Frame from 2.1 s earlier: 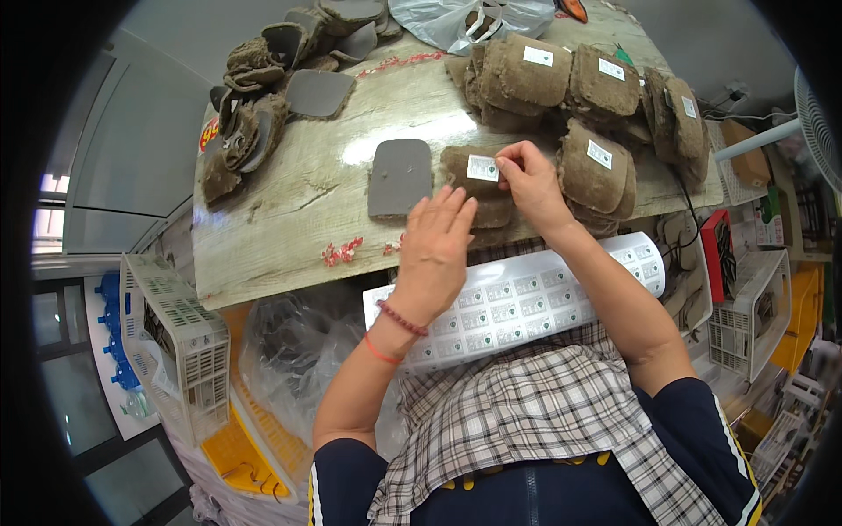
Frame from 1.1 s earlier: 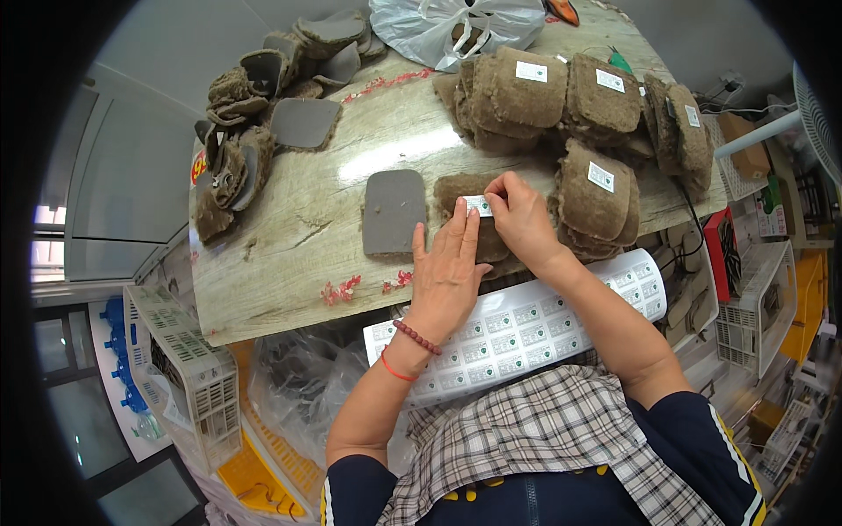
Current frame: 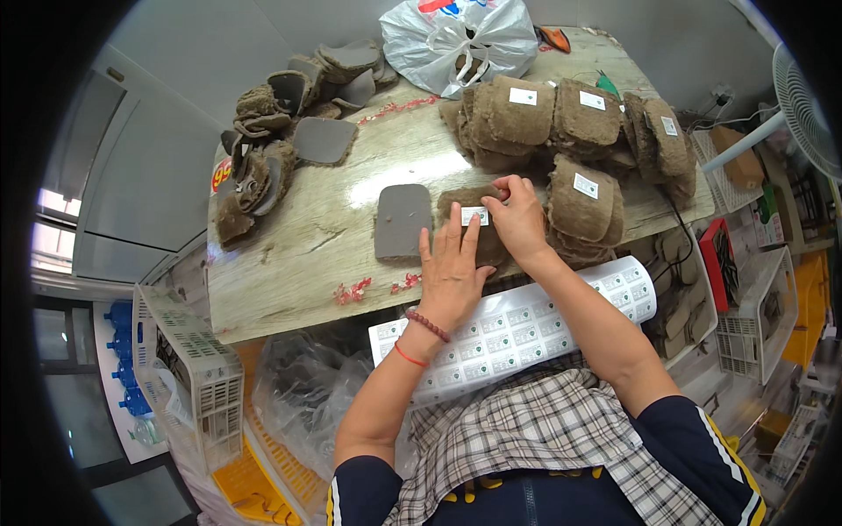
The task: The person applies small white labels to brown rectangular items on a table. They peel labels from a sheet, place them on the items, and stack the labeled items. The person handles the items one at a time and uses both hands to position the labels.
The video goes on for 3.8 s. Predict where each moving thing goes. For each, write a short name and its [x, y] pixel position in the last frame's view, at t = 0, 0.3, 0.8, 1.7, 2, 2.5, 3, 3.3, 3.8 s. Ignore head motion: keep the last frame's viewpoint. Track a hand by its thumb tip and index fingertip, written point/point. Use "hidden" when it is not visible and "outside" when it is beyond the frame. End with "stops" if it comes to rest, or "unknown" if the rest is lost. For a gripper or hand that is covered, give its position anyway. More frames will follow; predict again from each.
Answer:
brown furry pad: [472, 224] [470, 225] [579, 195] stops
small white label: [475, 216] [471, 213] [508, 202] [578, 186] stops
left hand: [488, 271]/[474, 215] [461, 274]/[437, 221] [402, 334]/[397, 320] [401, 341]/[400, 325] [398, 338]/[402, 323] [421, 294]/[433, 274] [453, 277]/[469, 248] [455, 277]/[470, 248] [461, 277]/[473, 238]
right hand: [487, 199]/[497, 188] [492, 187]/[499, 182] [542, 211]/[545, 195] [425, 333]/[423, 331] [426, 335]/[426, 332] [494, 224]/[494, 225] [488, 220]/[492, 221] stops

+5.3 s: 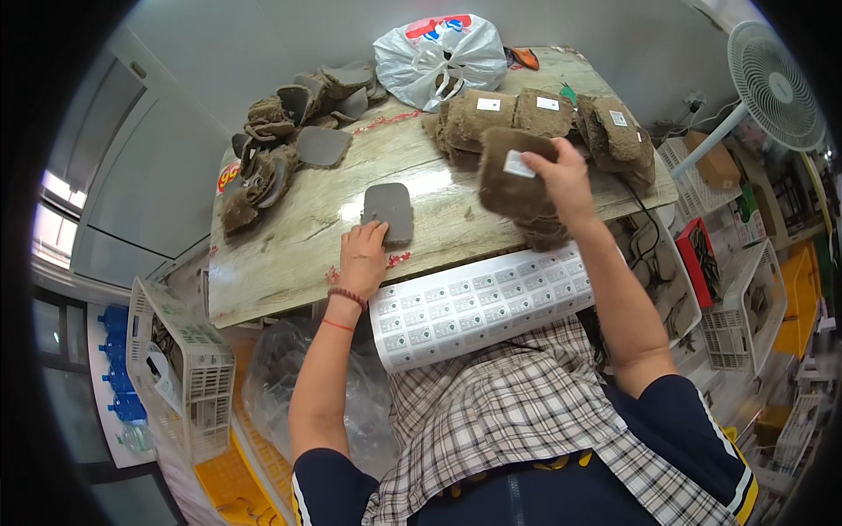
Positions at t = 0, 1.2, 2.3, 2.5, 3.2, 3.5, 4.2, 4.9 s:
brown furry pad: [516, 174] [534, 182] stops
brown furry pad with grey backing: [388, 213] [448, 233] stops
small white label: [520, 164] [539, 171] stops
small white label: hidden hidden [383, 327] [448, 236] [451, 228] stops
left hand: [378, 246]/[386, 227] [380, 306]/[381, 297] [373, 308]/[379, 301] [368, 298]/[368, 285] [442, 270]/[447, 245] [442, 270]/[446, 246] [464, 279]/[450, 234] [470, 280]/[450, 233]
right hand: [522, 157]/[530, 151] [405, 298]/[401, 287] [398, 320]/[397, 319] [457, 225]/[459, 229] [459, 217]/[463, 220] [460, 218]/[463, 221] [458, 223]/[463, 223] [460, 220]/[472, 190]

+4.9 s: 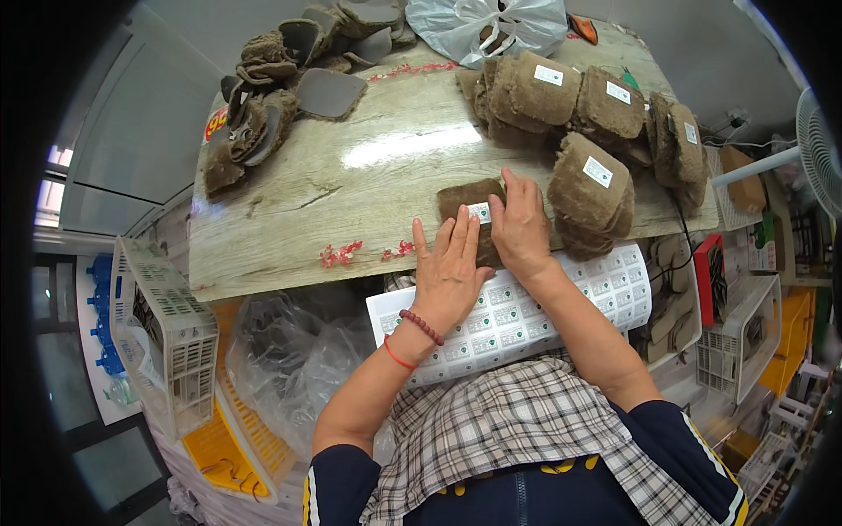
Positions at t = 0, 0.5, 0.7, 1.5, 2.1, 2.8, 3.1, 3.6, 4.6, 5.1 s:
brown furry pad with grey backing: [474, 221] [482, 228] [577, 195] [585, 185] [418, 104] [415, 81] stops
small white label: [478, 213] [487, 224] [586, 184] [581, 183] [410, 98] [412, 69] stops
stack of labeled brown pads: [591, 205] [591, 205] [588, 205] [576, 206] [423, 121] [428, 99] stops
stack of unlabeled brown pads: [259, 129] [259, 129] [259, 129] [259, 129] [259, 129] [259, 129] [259, 127] [225, 137] [393, 169] [457, 208]
grey-backed pad: hidden hidden hidden hidden hidden hidden hidden hidden [307, 175] [329, 195]
left hand: [488, 273]/[474, 218] [443, 243]/[428, 211] [437, 207]/[435, 190] [572, 173]/[566, 177] [413, 100]/[416, 97] [340, 99]/[289, 92] [292, 133]/[259, 104] [206, 141]/[203, 130] [359, 159]/[369, 143] [305, 187]/[303, 166]
right hand: [487, 203]/[507, 170] [480, 209]/[498, 205] [583, 163]/[588, 164] [585, 184]/[570, 182] [465, 156]/[499, 132] [498, 168]/[507, 145] [497, 174]/[504, 150] [492, 176]/[494, 156] [408, 153]/[397, 153] [450, 195]/[456, 177]

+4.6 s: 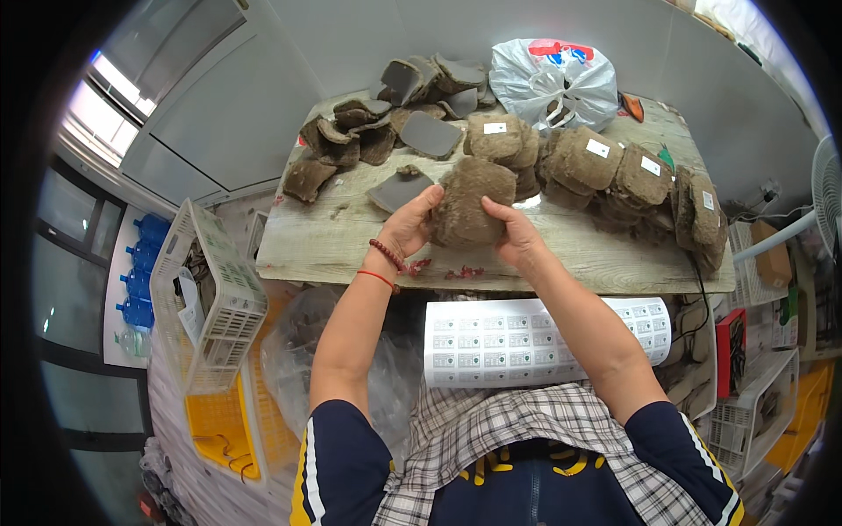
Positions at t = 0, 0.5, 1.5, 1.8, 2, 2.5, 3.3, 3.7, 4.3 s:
white label sheet: [546, 342] [546, 342] [546, 342] [546, 342] [544, 341] [534, 337] [512, 340] [504, 339] [492, 367]
stack of unlabeled brown pads: [471, 204] [514, 245] [509, 248] [518, 252] stops
grey-backed pad: [397, 195] [412, 216] hidden hidden hidden hidden hidden hidden hidden
left hand: [444, 192]/[451, 182] [392, 205]/[393, 187] [478, 248]/[466, 245] [467, 247]/[459, 231] [446, 305]/[440, 290] [428, 330]/[415, 299] [391, 341]/[392, 311] [380, 343]/[377, 316] [353, 357]/[354, 352]
right hand: [483, 195]/[472, 195] [509, 236]/[515, 224] [512, 231]/[533, 206] [542, 247]/[559, 228] [570, 305]/[577, 291] [645, 305]/[657, 286] [626, 333]/[624, 301] [623, 329]/[624, 306] [597, 341]/[601, 336]

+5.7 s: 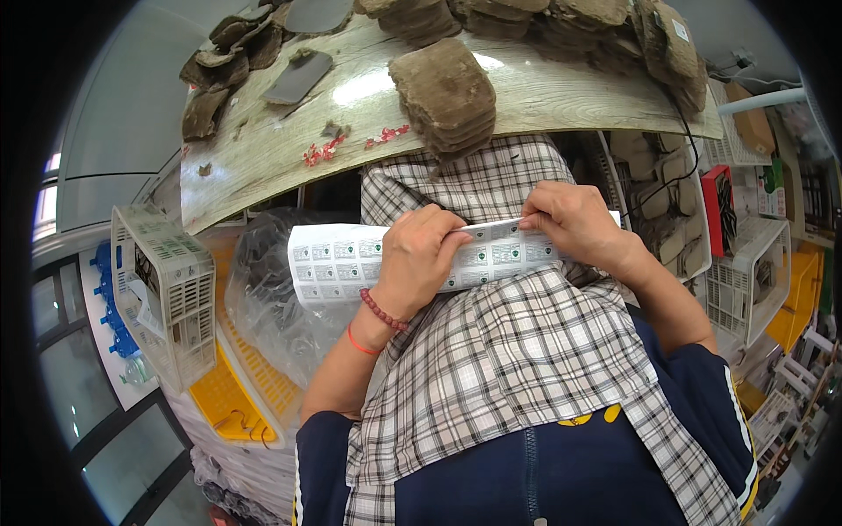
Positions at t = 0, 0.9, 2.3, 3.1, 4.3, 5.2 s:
white label sheet: [457, 256] [453, 248] [470, 242] [473, 237] [416, 241] [412, 237]
left hand: [465, 235]/[459, 229] [402, 231]/[400, 222] [338, 247]/[343, 240] [335, 239]/[334, 224] [458, 199]/[453, 191] [479, 189]/[478, 186]
right hand: [523, 222]/[535, 215] [496, 213]/[503, 207] [437, 218]/[446, 215] [434, 220]/[442, 215] [489, 199]/[492, 183] [532, 184]/[530, 183]

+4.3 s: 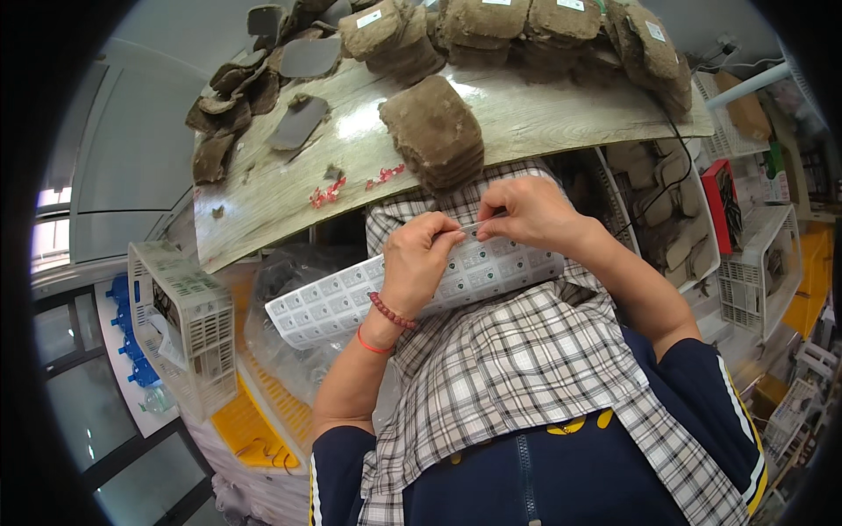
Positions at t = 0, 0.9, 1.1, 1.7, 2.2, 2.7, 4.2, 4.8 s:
white label sheet: [418, 281] [414, 276] [416, 277] [411, 279] [399, 271] [399, 279] [405, 275] [411, 273]
left hand: [456, 239]/[452, 231] [475, 228]/[476, 225] [479, 227]/[479, 224] [486, 224]/[481, 221] [474, 209]/[477, 197] [479, 223]/[474, 227] [475, 216]/[473, 220] [477, 216]/[475, 216]
right hand: [486, 237]/[490, 221] [527, 220]/[526, 218] [527, 220]/[529, 221] [514, 210]/[512, 210] [424, 199]/[388, 153] [469, 110]/[464, 92] [528, 209]/[518, 197] [528, 206]/[519, 192]

